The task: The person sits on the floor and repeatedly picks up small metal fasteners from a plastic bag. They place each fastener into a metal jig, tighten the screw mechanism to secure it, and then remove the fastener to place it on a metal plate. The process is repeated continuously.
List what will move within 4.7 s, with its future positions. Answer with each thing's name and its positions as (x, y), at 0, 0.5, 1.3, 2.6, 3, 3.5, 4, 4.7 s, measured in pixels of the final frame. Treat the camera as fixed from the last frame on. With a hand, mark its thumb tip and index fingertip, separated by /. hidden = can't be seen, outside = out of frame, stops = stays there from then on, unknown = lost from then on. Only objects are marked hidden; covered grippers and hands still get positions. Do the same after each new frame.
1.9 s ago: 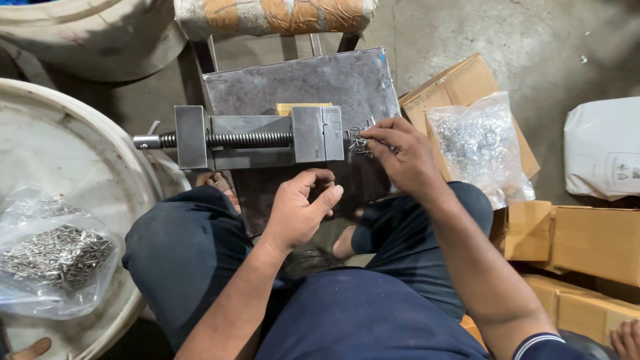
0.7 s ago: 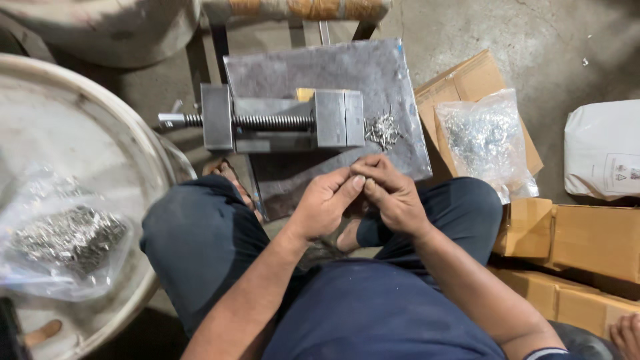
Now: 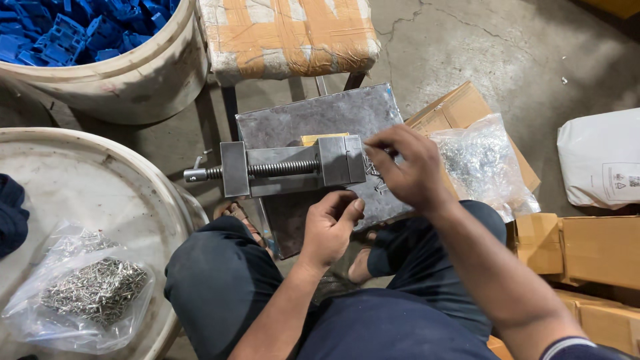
small bent metal pin: (363, 144) (347, 148) hidden hidden hidden hidden hidden hidden
small bent metal pin: hidden hidden (375, 190) (352, 149) (351, 151) hidden hidden hidden
right hand: (371, 151)/(373, 145) (358, 151)/(353, 141) (383, 199)/(382, 192) (361, 154)/(363, 148) (360, 154)/(363, 150) (386, 162)/(385, 154) (383, 197)/(380, 186) (386, 198)/(381, 202)

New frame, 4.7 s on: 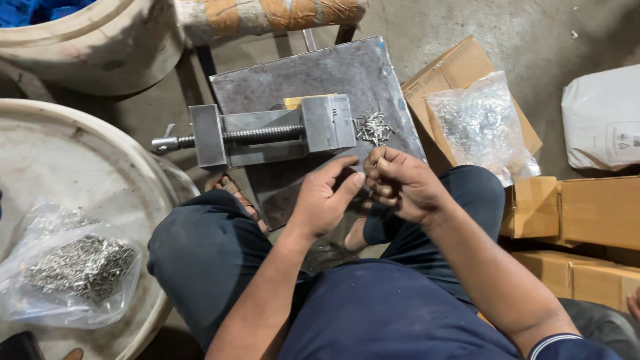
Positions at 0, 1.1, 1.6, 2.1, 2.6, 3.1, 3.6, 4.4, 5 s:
small bent metal pin: (376, 163) (339, 112) (339, 111) hidden hidden hidden hidden hidden hidden
small bent metal pin: hidden hidden hidden (382, 156) (371, 158) (351, 171) (339, 110) (338, 106) hidden
left hand: (360, 178)/(360, 162) (351, 171)/(354, 167) (351, 172)/(354, 166) (350, 174)/(353, 171) (351, 175)/(353, 169) (348, 170)/(353, 181) (349, 175)/(353, 170) (351, 174)/(354, 169) (348, 176)/(349, 168)
right hand: (385, 160)/(379, 165) (348, 116)/(348, 108) (347, 117)/(344, 104) (389, 159)/(388, 151) (374, 164)/(377, 160) (355, 177)/(355, 170) (347, 110)/(350, 104) (353, 112)/(348, 104) (362, 153)/(365, 120)

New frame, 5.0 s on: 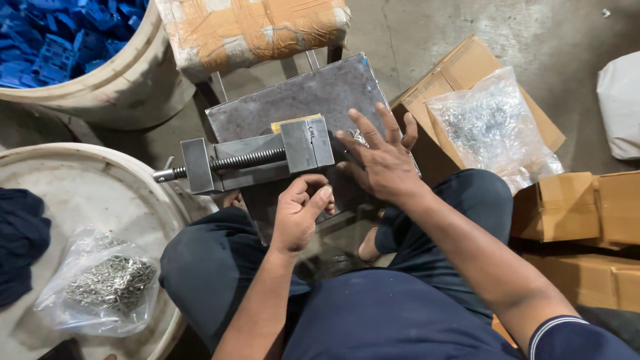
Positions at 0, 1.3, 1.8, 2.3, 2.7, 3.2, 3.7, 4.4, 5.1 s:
small bent metal pin: hidden (353, 183) (338, 191) (308, 134) (306, 134) hidden hidden hidden hidden
small bent metal pin: hidden (340, 178) (340, 178) (340, 178) (340, 178) (342, 174) (343, 171) (333, 185) (307, 143)
left hand: (326, 191)/(329, 183) (332, 192)/(333, 188) (332, 191)/(339, 199) (329, 189)/(334, 185) (334, 192)/(336, 186) (329, 189)/(332, 181) (329, 188)/(332, 181) (337, 189)/(345, 189) (337, 190)/(339, 178)
right hand: (343, 167)/(343, 137) (358, 188)/(359, 179) (344, 190)/(344, 190) (319, 131)/(318, 125) (311, 135)/(312, 129) (361, 171)/(348, 162) (353, 178)/(349, 169) (338, 188)/(338, 178) (317, 146)/(315, 136)

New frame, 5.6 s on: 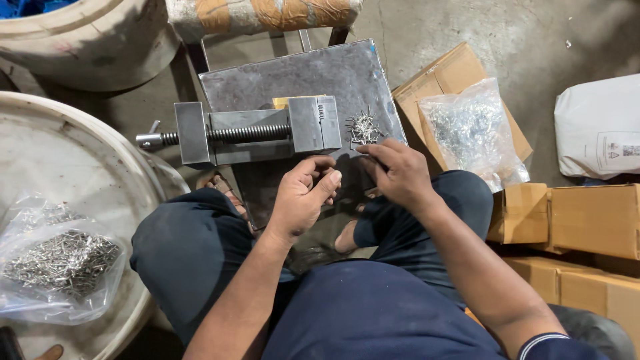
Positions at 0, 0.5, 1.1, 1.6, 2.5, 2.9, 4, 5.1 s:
small bent metal pin: (352, 146) (351, 151) (338, 165) (324, 118) (325, 109) (322, 112) hidden hidden
small bent metal pin: hidden hidden hidden hidden hidden hidden (374, 155) (343, 153)
right hand: (361, 162)/(361, 149) (355, 158)/(356, 151) (342, 167)/(345, 161) (336, 121)/(333, 114) (335, 111)/(334, 106) (328, 118)/(326, 110) (380, 163)/(380, 151) (355, 154)/(357, 148)

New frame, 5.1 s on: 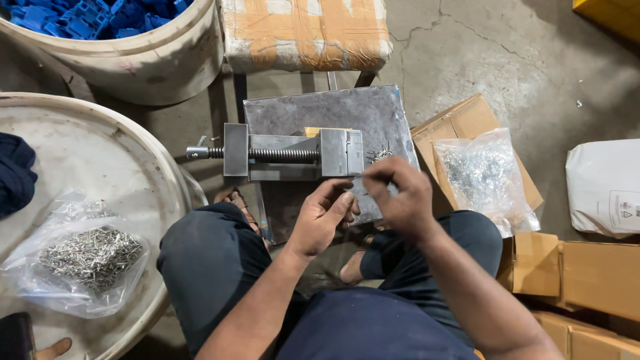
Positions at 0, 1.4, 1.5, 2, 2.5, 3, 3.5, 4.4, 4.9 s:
small bent metal pin: hidden (370, 192) (368, 191) (359, 195) (359, 168) (345, 146) hidden hidden hidden
left hand: (347, 197)/(353, 190) (351, 199)/(352, 190) (351, 200)/(352, 189) (356, 201)/(360, 204) (347, 197)/(356, 199) (354, 202)/(354, 202) (356, 203)/(356, 199) (358, 203)/(358, 201) (363, 208)/(361, 197)
right hand: (367, 177)/(370, 172) (378, 199)/(379, 191) (374, 199)/(374, 190) (373, 193)/(370, 197) (366, 173)/(368, 167) (353, 152)/(353, 146) (398, 186)/(399, 179) (389, 191)/(383, 184) (382, 188)/(380, 185)

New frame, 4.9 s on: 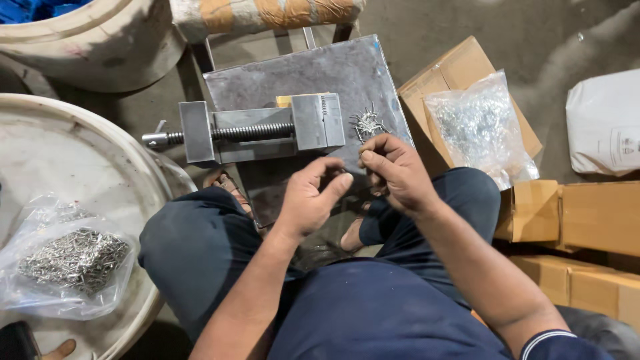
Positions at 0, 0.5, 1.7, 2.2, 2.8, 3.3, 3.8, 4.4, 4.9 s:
small bent metal pin: (362, 154) (342, 165) (326, 116) (328, 119) hidden hidden hidden hidden hidden
small bent metal pin: hidden hidden hidden hidden hidden (371, 160) (371, 153) (347, 173) (334, 119)
left hand: (349, 179)/(347, 168) (344, 176)/(347, 178) (347, 182)/(345, 169) (346, 183)/(344, 171) (343, 184)/(342, 172) (341, 182)/(341, 171) (341, 181)/(342, 172) (341, 183)/(349, 182) (338, 174)/(342, 166)
right hand: (370, 154)/(367, 151) (352, 164)/(350, 161) (335, 122)/(337, 117) (336, 123)/(340, 118) (381, 141)/(382, 134) (377, 166)/(378, 158) (374, 155)/(379, 148) (358, 178)/(360, 170) (345, 124)/(349, 117)

